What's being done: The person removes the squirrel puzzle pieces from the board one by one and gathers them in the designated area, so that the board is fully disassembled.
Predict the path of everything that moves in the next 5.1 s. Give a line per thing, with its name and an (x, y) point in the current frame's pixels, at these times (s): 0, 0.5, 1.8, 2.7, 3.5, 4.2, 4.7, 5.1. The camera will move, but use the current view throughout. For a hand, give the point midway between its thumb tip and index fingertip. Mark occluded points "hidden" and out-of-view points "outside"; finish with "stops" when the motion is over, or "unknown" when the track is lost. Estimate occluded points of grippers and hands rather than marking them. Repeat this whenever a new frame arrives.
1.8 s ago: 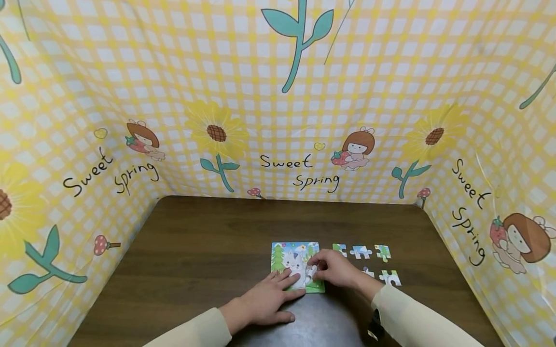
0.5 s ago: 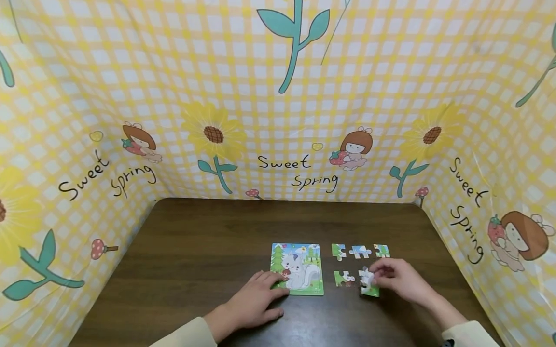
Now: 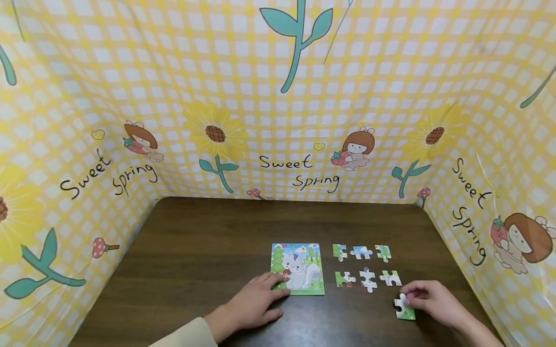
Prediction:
white squirrel body puzzle piece: (297, 280) (297, 280) (297, 280) (294, 269) (302, 264) (349, 287) (370, 307) (372, 310)
left hand: (279, 299) (279, 299) (276, 287) (276, 287) unknown
right hand: (390, 296) (389, 300) (291, 262) (288, 267) (299, 260) (343, 279) (361, 296) (364, 301)

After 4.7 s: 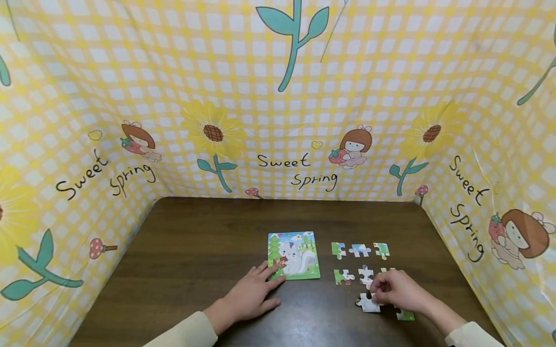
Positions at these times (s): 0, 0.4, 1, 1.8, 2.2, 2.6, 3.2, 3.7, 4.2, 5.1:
green tree trunk puzzle piece: (279, 265) (279, 265) (279, 265) (279, 265) (279, 265) (278, 266) (278, 266) (278, 265) (278, 264) (318, 279)
right hand: (360, 294) (363, 299) (361, 297) (283, 260) (272, 260) (270, 261) (269, 261) (267, 256) (269, 256) (308, 267)

